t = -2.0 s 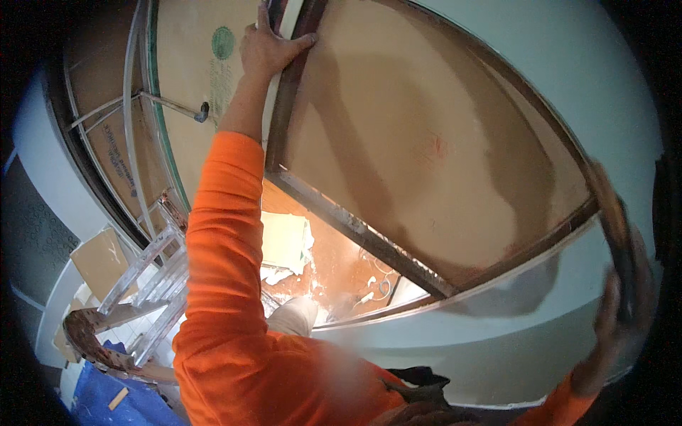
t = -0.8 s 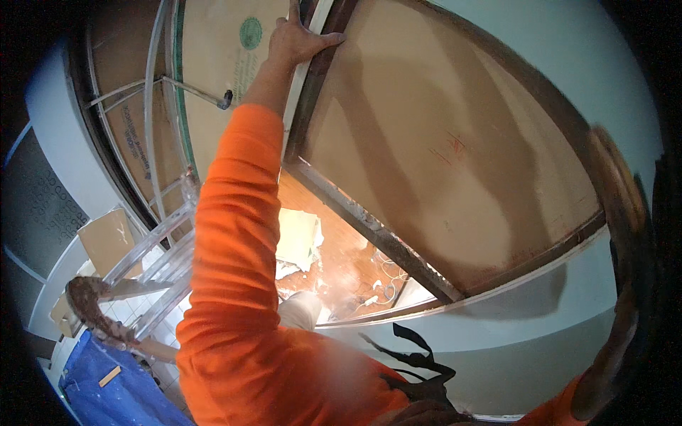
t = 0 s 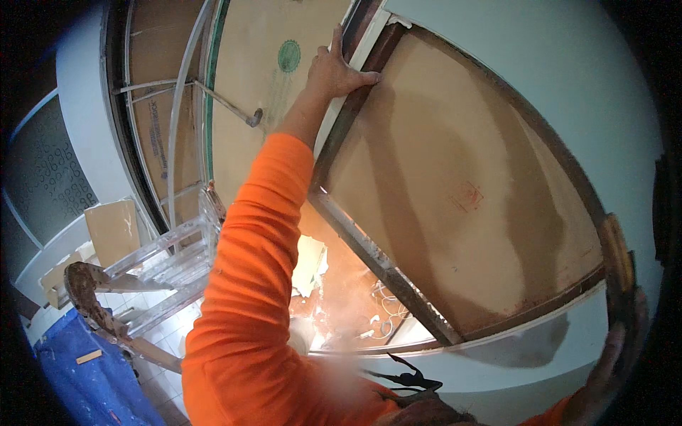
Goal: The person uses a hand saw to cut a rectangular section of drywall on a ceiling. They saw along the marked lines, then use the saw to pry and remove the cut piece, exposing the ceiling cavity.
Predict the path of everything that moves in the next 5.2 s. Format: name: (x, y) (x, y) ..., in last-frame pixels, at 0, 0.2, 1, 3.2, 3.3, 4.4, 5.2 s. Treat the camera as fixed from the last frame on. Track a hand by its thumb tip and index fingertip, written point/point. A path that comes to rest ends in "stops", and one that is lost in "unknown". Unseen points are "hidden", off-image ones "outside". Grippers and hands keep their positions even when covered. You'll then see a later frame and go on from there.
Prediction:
hand saw with orange and black handle: (612, 232) (605, 221) (613, 188) (589, 153) (569, 127) (591, 167) (533, 103)
left hand: (376, 78)/(333, 26) (374, 72)/(325, 20) (365, 70)/(320, 17) (377, 75)/(329, 20) (375, 73)/(326, 20) (383, 80)/(338, 26) (378, 75)/(331, 21)
right hand: (623, 315)/(638, 276) (622, 327)/(640, 290) (630, 269)/(647, 221) (611, 248)/(621, 205) (612, 239)/(620, 195) (616, 235)/(626, 189) (577, 199)/(590, 127)

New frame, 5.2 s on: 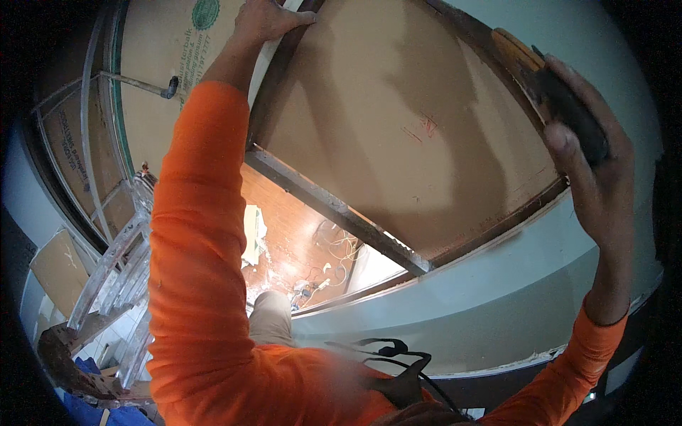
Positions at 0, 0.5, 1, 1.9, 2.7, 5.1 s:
hand saw with orange and black handle: (509, 47) (552, 68) (538, 52) (586, 131) (613, 204) hidden
right hand: (555, 132)/(560, 74) (575, 155)/(588, 100) (586, 157)/(597, 110) (621, 214)/(635, 175) (616, 239)/(628, 193) unknown

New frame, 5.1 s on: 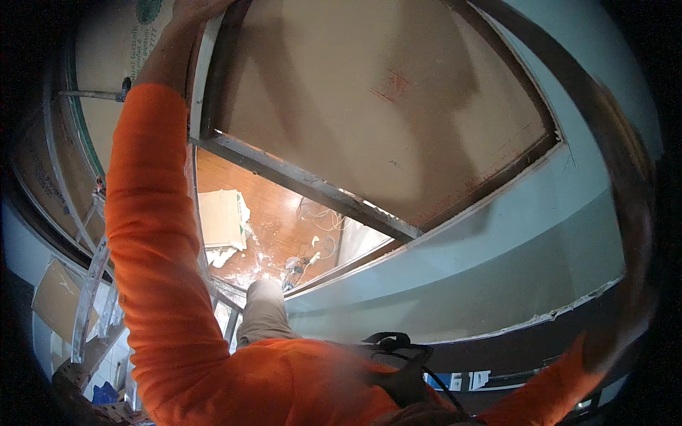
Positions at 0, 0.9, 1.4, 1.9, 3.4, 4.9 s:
hand saw with orange and black handle: hidden (622, 191) (613, 172) (607, 197) (608, 191) (601, 211)

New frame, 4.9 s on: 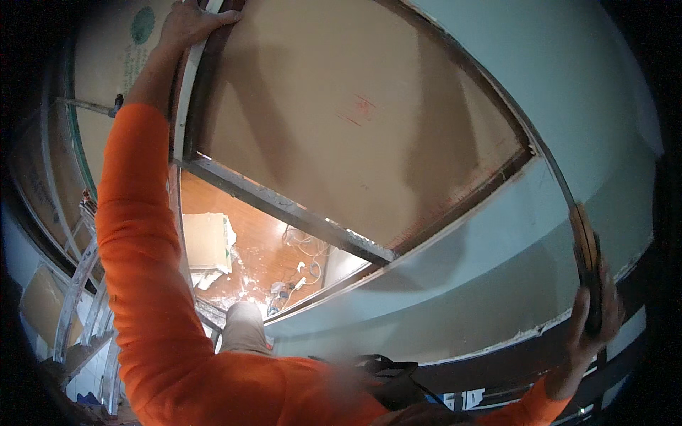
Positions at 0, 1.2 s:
hand saw with orange and black handle: (579, 216) (527, 126)
right hand: (584, 277)/(601, 242) (562, 204)/(570, 168)

